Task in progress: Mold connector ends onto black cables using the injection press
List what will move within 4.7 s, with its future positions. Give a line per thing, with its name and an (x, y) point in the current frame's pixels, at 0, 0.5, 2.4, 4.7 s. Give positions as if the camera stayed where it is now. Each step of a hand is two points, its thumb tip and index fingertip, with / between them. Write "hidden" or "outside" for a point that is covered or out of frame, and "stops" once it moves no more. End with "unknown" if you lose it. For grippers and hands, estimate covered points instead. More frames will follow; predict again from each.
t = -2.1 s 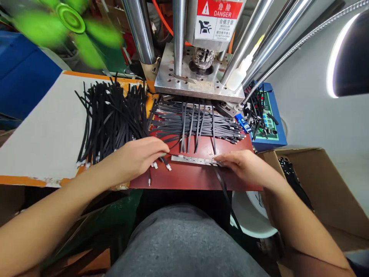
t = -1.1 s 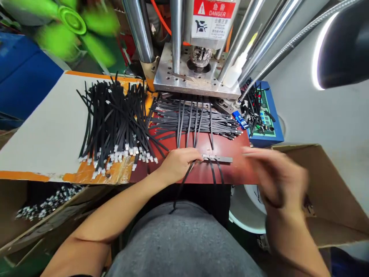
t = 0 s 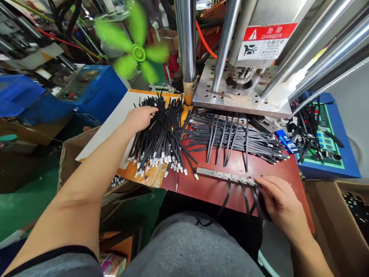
left hand: (151, 115)/(157, 110) (173, 140)/(178, 135) (170, 113)/(174, 111) unknown

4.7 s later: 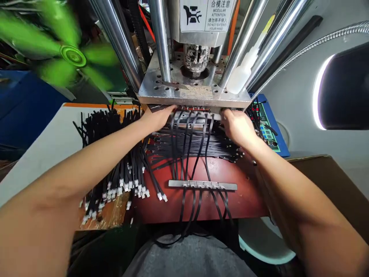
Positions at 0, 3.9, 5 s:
slotted metal jig bar: (202, 185) (190, 111) (189, 111)
slotted metal jig bar: (196, 109) (221, 171) (221, 171)
right hand: (224, 121)/(221, 117) (204, 110)/(199, 105) (244, 233)/(239, 228)

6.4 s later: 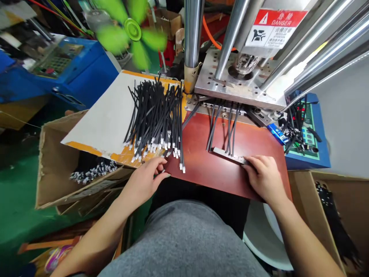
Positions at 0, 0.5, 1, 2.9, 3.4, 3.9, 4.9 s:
slotted metal jig bar: (235, 158) (233, 161) (235, 161) (218, 162) (223, 163) (228, 162) (220, 161)
black cable with white connector: (167, 155) (179, 169) (195, 187) (238, 183) stops
black cable with white connector: (181, 146) (195, 160) (261, 191) (243, 185) stops
black cable with white connector: hidden hidden hidden hidden (205, 182) (210, 183) (213, 182)
black cable with white connector: hidden hidden hidden (189, 133) (201, 128) (288, 195) (251, 182)
right hand: (245, 162)/(243, 157) (225, 182)/(220, 186) (256, 172)/(251, 166) (234, 157)/(224, 156) (225, 141)/(219, 143) (273, 170)/(263, 170) (247, 168)/(240, 163)

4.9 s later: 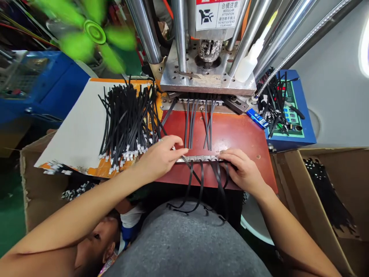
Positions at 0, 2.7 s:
bundle of black cables with white connectors: (69, 175) (46, 109)
left hand: (182, 154)/(190, 154) (64, 114)/(83, 105)

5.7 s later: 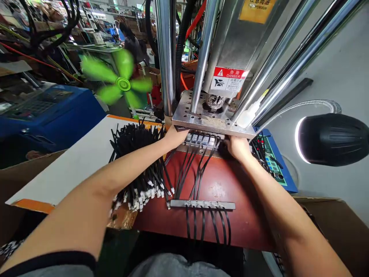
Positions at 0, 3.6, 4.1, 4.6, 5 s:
slotted metal jig bar: (205, 135) (228, 184) (228, 184) (245, 206) (211, 215)
left hand: (188, 130)/(192, 127) (155, 238)/(158, 237) (155, 248)/(164, 244) (167, 189)/(177, 190) (153, 198)/(164, 194)

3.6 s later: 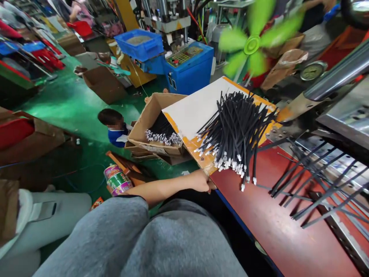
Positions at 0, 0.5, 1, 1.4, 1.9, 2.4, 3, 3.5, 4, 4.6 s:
slotted metal jig bar: (340, 227) (340, 227) outside (294, 235) (280, 227) (282, 227) (294, 238) (306, 244) (266, 206) (266, 206)
black cable with white connector: hidden hidden hidden (289, 165) (300, 187) outside outside outside (298, 249) (298, 249)
black cable with white connector: hidden hidden hidden (268, 172) (199, 148) (259, 215) (277, 246) (272, 258) (269, 228) (269, 228)
left hand: (211, 188)/(214, 191) (224, 198)/(228, 203) (254, 168)/(261, 176) (259, 167)/(275, 173) (195, 152)/(212, 156) (264, 201)/(274, 211) (292, 236)/(304, 243) (283, 230)/(296, 238) (245, 162)/(258, 166) (252, 150)/(275, 153)

